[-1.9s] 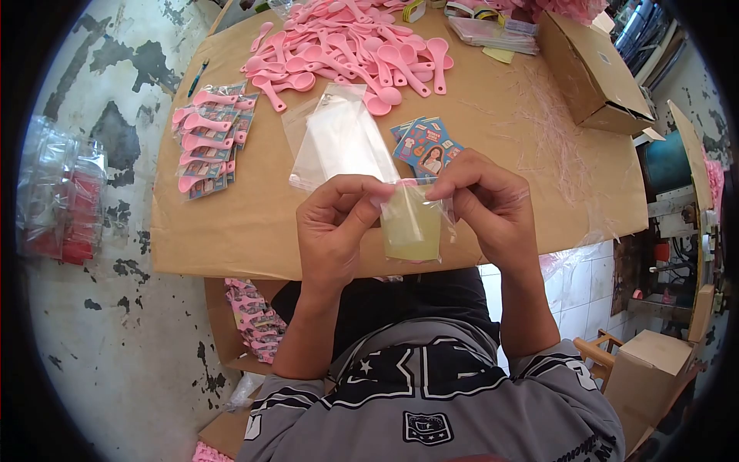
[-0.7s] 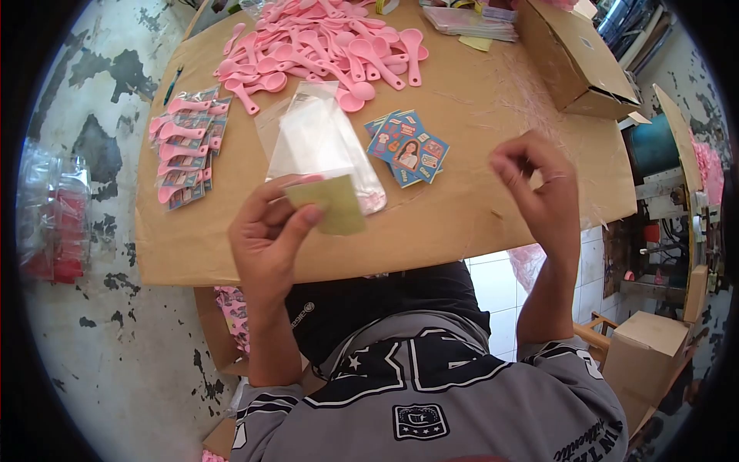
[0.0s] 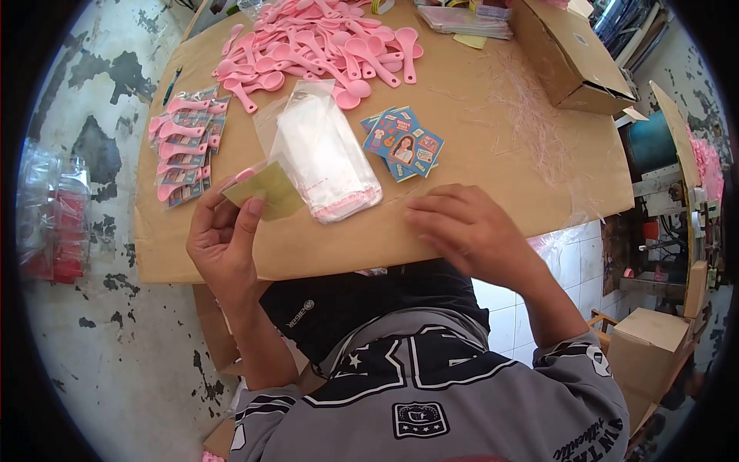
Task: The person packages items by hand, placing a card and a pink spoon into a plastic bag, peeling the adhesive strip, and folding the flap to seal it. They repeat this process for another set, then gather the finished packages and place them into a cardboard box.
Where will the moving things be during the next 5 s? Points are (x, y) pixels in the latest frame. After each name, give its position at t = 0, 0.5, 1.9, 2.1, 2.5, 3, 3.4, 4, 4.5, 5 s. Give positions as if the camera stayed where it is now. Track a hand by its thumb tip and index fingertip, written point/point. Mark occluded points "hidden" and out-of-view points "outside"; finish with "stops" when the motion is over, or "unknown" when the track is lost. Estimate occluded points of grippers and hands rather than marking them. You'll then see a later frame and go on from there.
bagged pink spoon and card: (264, 191) (210, 191) (198, 167) stops
left hand: (256, 203)/(237, 178) (203, 204)/(186, 186) outside outside outside outside unknown
right hand: (428, 241)/(418, 211) (530, 188)/(542, 146) (510, 169)/(520, 136) (552, 132)/(538, 141) (516, 140)/(514, 116) (511, 147)/(511, 152) (523, 145)/(519, 133) (470, 136)/(456, 90) (583, 77)/(518, 48) (624, 188)/(590, 112)

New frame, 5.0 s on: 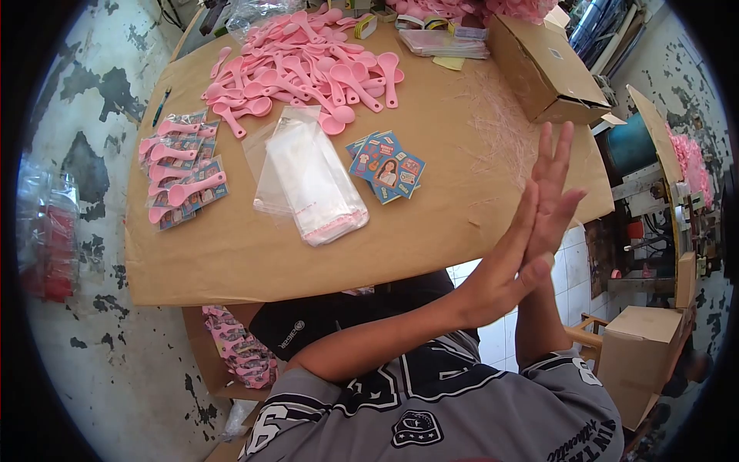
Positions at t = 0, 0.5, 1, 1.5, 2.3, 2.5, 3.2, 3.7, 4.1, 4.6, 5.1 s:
blue picture card with yellow back: (388, 166) (388, 166) (388, 166) (388, 166) (388, 166) (385, 164) (424, 144) (422, 151) (395, 165) (376, 181) (358, 198)
clear plastic bag: hidden hidden hidden hidden (253, 200) (253, 200) (267, 164) (248, 187) (241, 177) (245, 180) (311, 184)
left hand: (551, 263)/(532, 182) (528, 228)/(520, 173) (504, 318)/(479, 295) (502, 323)/(512, 219) outside outside/(501, 461) (263, 168)/(250, 176) (246, 182)/(223, 165) (239, 194)/(240, 202) (259, 195)/(263, 174) (314, 187)/(315, 164)
right hand: (596, 196)/(563, 127) (571, 242)/(540, 161) (564, 158)/(538, 166) (549, 253)/(429, 222) (417, 181)/(433, 148) (402, 179)/(422, 154) (431, 154)/(428, 152) (429, 161)/(427, 161) (397, 183)/(396, 177) (391, 194)/(386, 175) (376, 207)/(370, 194)

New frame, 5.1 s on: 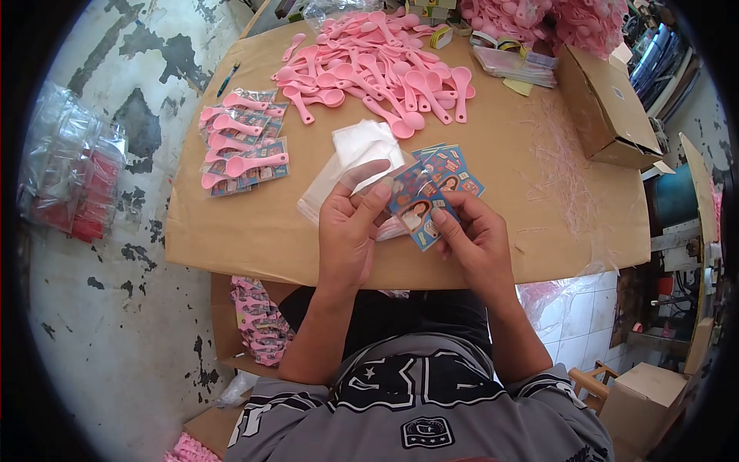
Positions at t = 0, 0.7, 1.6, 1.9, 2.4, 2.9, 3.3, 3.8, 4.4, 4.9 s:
blue picture card with yellow back: (418, 204) (392, 181) (358, 213) (326, 211) (293, 208) (323, 191) (374, 200) (371, 201) (394, 212) (417, 231)
clear plastic bag: (381, 182) (398, 188) (357, 218) (331, 218) (297, 212) (325, 194) (379, 206) (373, 207) (402, 231) (416, 234)
pink plastic spoon: (462, 91) (462, 91) (462, 91) (462, 91) (473, 85) (380, 216) (366, 189) (363, 189) (387, 191) (409, 268)
left hand: (382, 186)/(384, 164) (415, 209)/(410, 177) (346, 180)/(358, 151) (288, 183)/(296, 147) (246, 195)/(267, 164) (278, 172)/(307, 144) (339, 171)/(372, 148) (357, 173)/(385, 151) (378, 172)/(422, 162) (416, 204)/(426, 179)
right hand: (436, 216)/(432, 203) (429, 195)/(428, 181) (414, 228)/(429, 217) (468, 130)/(475, 129) (483, 106)/(489, 103) (416, 245)/(414, 226) (412, 224)/(426, 208) (407, 233)/(427, 180) (416, 229)/(393, 221) (429, 218)/(450, 154)

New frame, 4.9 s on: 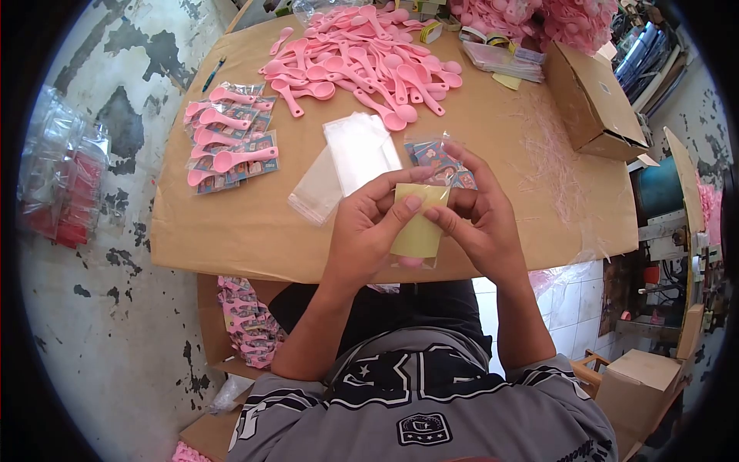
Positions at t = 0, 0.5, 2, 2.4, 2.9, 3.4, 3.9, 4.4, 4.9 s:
blue picture card with yellow back: (418, 221) (416, 227) (422, 222) (423, 234) (404, 216) (214, 162) stops
clear plastic bag: (418, 224) (416, 227) (422, 223) (423, 236) (404, 216) (214, 162) stops
pink plastic spoon: (411, 259) hidden (416, 258) (418, 273) (303, 209) (212, 153) stops
blue picture card with yellow back: (442, 163) (442, 163) (442, 163) (442, 163) (442, 163) (442, 163) (442, 163) (467, 157) (473, 159)
clear plastic bag: (315, 191) (315, 191) (315, 191) (315, 191) (315, 191) (315, 191) (320, 192) (328, 158) (316, 175)
left hand: (416, 194)/(424, 169) (419, 214)/(413, 154) (400, 200)/(403, 182) (388, 207)/(391, 199) (363, 211)/(352, 169) (282, 179)/(272, 165) (316, 160)/(306, 161) (324, 169)/(311, 163) (325, 173)/(314, 166)
right hand: (430, 207)/(448, 144) (441, 168)/(441, 147) (457, 195)/(447, 186) (465, 212)/(456, 208) (476, 199)/(476, 183) (544, 169)/(544, 157) (475, 171)/(485, 165) (478, 164)/(478, 174) (483, 166)/(480, 176)

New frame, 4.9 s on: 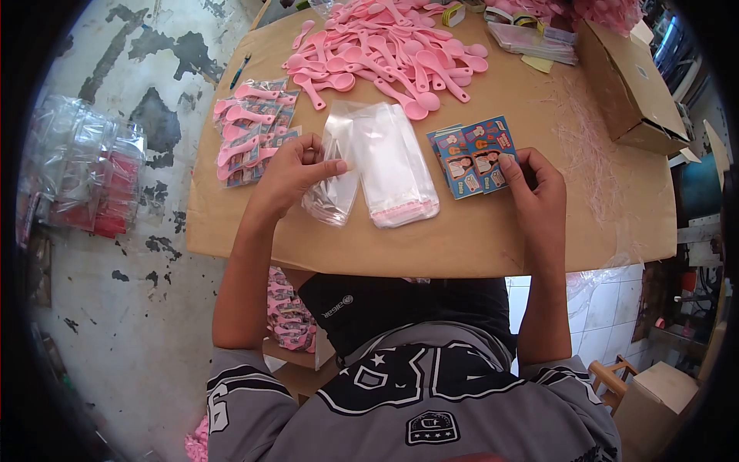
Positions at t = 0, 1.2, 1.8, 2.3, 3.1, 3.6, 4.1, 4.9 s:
blue picture card with yellow back: (491, 150) (484, 156) (499, 146) (457, 182) (441, 179) (425, 186) (421, 179) (409, 167)
clear plastic bag: (334, 167) (321, 164) (292, 165) (348, 145) (381, 168) (417, 181) (420, 179) (425, 175)
left hand: (343, 166)/(334, 159) (307, 151)/(320, 152) (282, 149)/(298, 156) (372, 163)/(373, 146) (392, 168)/(397, 156) (409, 172)/(417, 161) (400, 167)/(407, 156) (425, 187)/(430, 169)
right hand: (505, 157)/(504, 168) (500, 162)/(499, 170) (519, 151)/(513, 153) (483, 180)/(478, 177) (470, 176)/(464, 179) (461, 193)/(452, 175) (515, 178)/(518, 146) (460, 187)/(449, 172)

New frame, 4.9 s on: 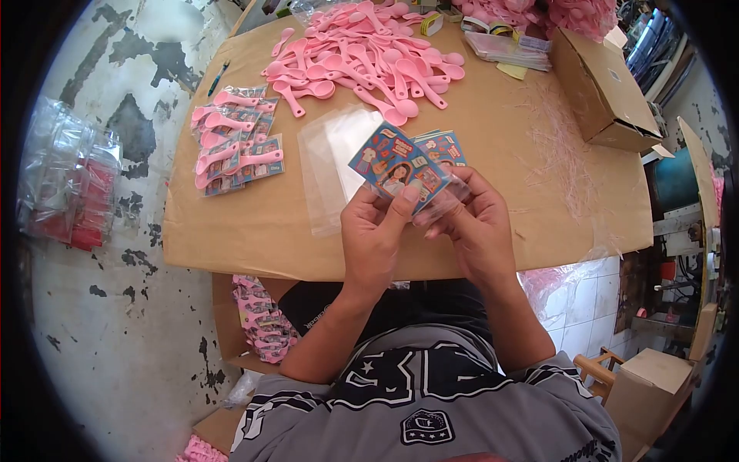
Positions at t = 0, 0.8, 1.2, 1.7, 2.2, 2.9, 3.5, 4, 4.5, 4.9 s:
blue picture card with yellow back: (398, 169) (399, 170) (383, 197) (362, 201) (302, 202) (272, 187) (363, 189) (363, 179) (435, 221) (402, 217)
clear plastic bag: (410, 178) (405, 177) (390, 205) (370, 209) (312, 207) (282, 189) (373, 201) (376, 192) (448, 225) (402, 217)
pink plastic spoon: (424, 84) (424, 84) (424, 84) (424, 84) (424, 84) (426, 114) (365, 194) (348, 178) (422, 217) (405, 179)
left hand: (410, 189)/(414, 173) (413, 197)/(416, 181) (372, 167)/(359, 120) (351, 175)/(341, 128) (271, 170)/(286, 152) (223, 185)/(247, 152) (313, 166)/(346, 139) (330, 150)/(357, 127) (351, 158)/(382, 139) (401, 183)/(402, 150)
right hand: (444, 189)/(432, 175) (434, 198)/(427, 173) (409, 214)/(411, 212) (390, 217)/(409, 219) (436, 145)/(439, 136) (447, 146)/(450, 134) (415, 223)/(425, 209) (505, 190)/(510, 161) (446, 239)/(433, 202) (441, 189)/(455, 142)

